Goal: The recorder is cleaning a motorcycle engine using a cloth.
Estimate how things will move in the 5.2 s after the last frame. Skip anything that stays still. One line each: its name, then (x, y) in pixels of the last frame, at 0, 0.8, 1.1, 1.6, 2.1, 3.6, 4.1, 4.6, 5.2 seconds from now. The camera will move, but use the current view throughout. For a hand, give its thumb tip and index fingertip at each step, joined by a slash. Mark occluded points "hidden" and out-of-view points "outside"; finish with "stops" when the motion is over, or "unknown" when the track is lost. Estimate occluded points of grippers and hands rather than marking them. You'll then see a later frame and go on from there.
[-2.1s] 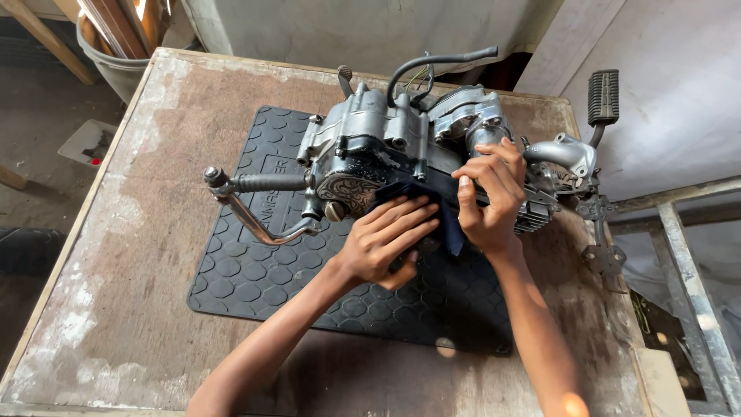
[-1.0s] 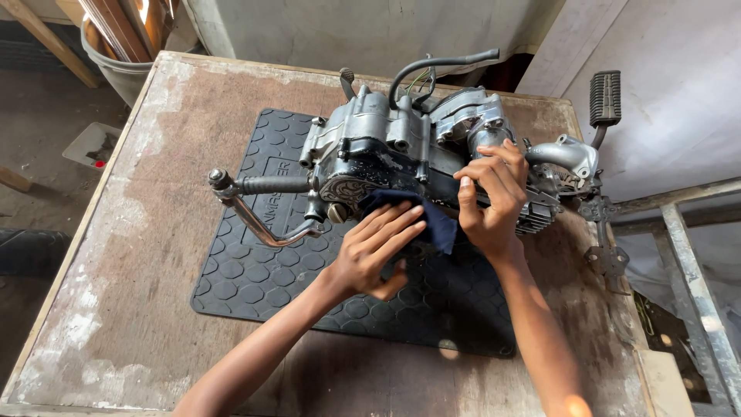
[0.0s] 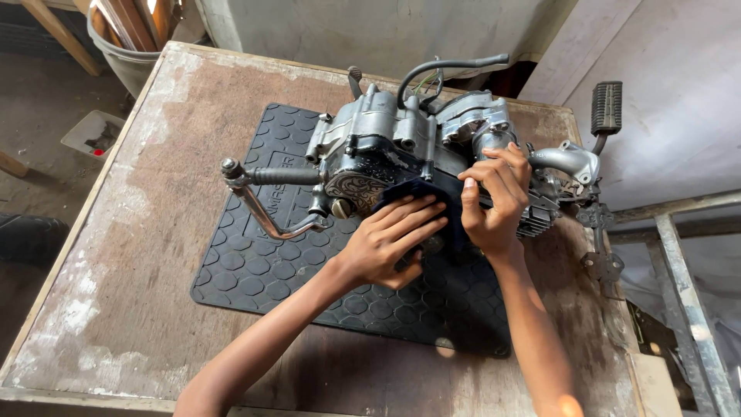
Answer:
left hand: (419, 251)/(445, 219) (408, 262)/(431, 226) (410, 262)/(433, 222) (409, 264)/(431, 229) (427, 252)/(450, 217) (426, 255)/(452, 230) (422, 251)/(435, 227) (420, 254)/(443, 230) (444, 249)/(455, 232)

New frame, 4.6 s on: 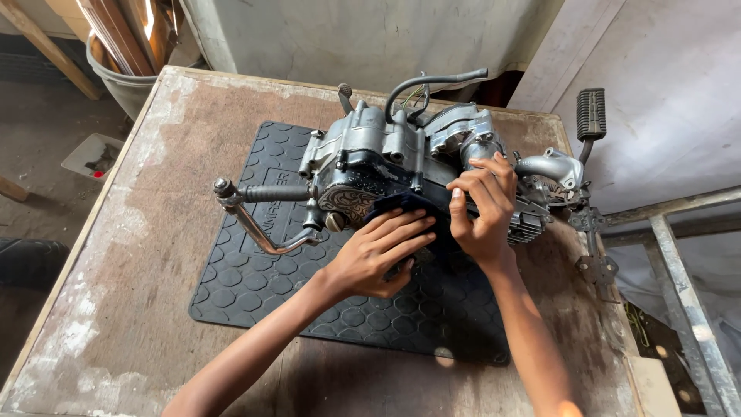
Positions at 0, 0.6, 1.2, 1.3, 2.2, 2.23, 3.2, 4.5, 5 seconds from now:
dark blue cloth: (412, 212) (415, 207) (421, 199) (421, 194) (426, 223) (426, 223) (422, 217) (419, 224) (419, 214)
left hand: (411, 259)/(432, 234) (434, 253)/(443, 236) (453, 253)/(453, 234) (453, 245)/(448, 234) (439, 259)/(433, 243) (437, 256)/(431, 241) (405, 224)/(403, 218) (433, 249)/(425, 239) (417, 209)/(419, 204)

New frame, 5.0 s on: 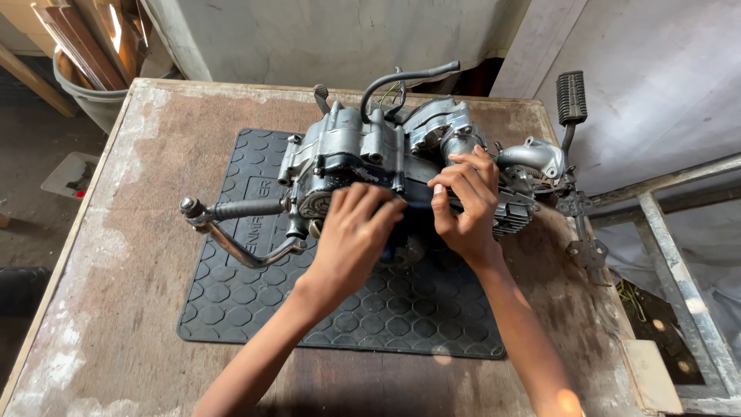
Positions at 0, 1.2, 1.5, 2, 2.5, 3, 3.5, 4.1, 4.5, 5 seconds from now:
dark blue cloth: (403, 215) (401, 211) (415, 223) (413, 228) (412, 224) (410, 233) (404, 233) (411, 224) (405, 221) (394, 217)
left hand: (400, 210)/(402, 205) (408, 206)/(399, 179) (398, 226)/(415, 212) (418, 275)/(424, 214) (418, 274)/(411, 209) (436, 280)/(427, 233) (435, 275)/(433, 218) (409, 246)/(410, 215) (394, 235)/(395, 215) (430, 276)/(421, 211)

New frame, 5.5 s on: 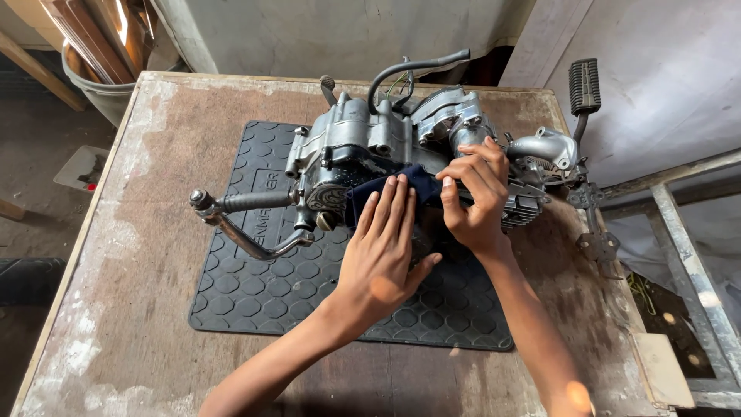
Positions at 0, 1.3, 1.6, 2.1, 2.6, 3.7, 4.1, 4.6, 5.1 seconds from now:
dark blue cloth: (398, 192) (373, 190) (385, 195) (369, 194) (366, 194) (362, 189) (381, 195) (379, 192) (365, 190)
left hand: (442, 258)/(411, 192) (391, 220)/(368, 180) (423, 251)/(403, 201) (414, 228)/(389, 189) (402, 210)/(377, 185) (379, 199)/(361, 180) (400, 222)/(386, 188) (417, 231)/(400, 192) (391, 210)/(373, 181)

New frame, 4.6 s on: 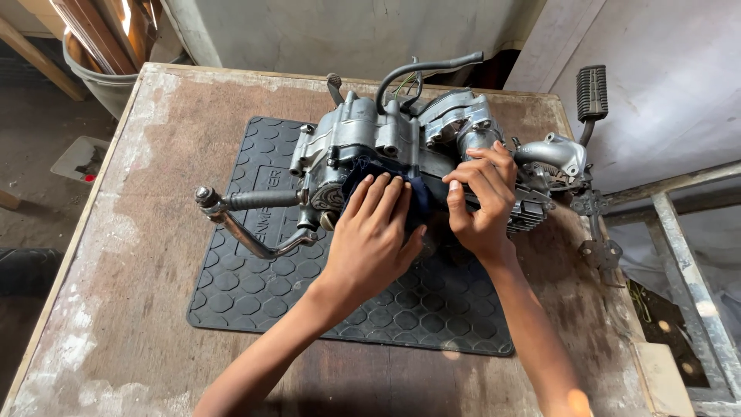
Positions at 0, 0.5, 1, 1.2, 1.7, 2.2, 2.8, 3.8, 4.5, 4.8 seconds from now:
dark blue cloth: (387, 185) (373, 183) (369, 177) (379, 183) (386, 189) (407, 206) (406, 213) (413, 222) (411, 215) (406, 202)
left hand: (423, 226)/(407, 185) (399, 203)/(381, 174) (385, 194)/(373, 169) (415, 218)/(407, 185) (413, 222)/(395, 182) (430, 247)/(422, 211) (440, 262)/(428, 209) (453, 277)/(448, 232) (446, 274)/(441, 222) (435, 254)/(418, 199)

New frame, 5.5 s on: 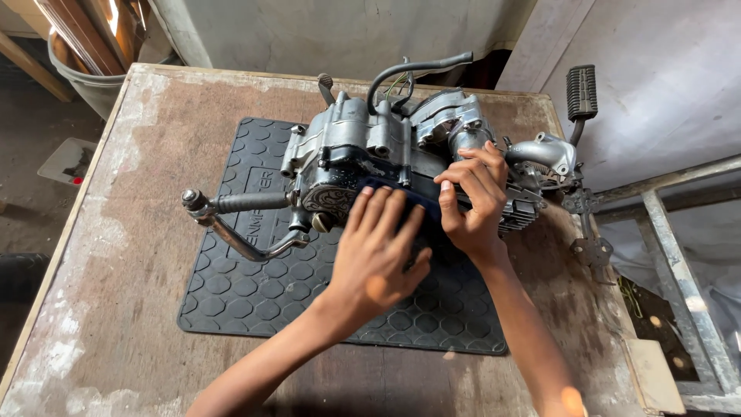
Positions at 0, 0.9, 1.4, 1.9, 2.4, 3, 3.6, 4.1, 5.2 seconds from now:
dark blue cloth: (401, 203) (398, 203) (401, 199) (399, 201) (392, 197) (399, 206) (401, 205) (398, 202) (409, 227)
left hand: (428, 253)/(419, 210) (423, 241)/(409, 202) (440, 255)/(427, 211) (425, 234)/(410, 197) (411, 221)/(396, 193) (436, 252)/(428, 208) (430, 251)/(423, 211) (421, 247)/(406, 202) (428, 274)/(406, 217)

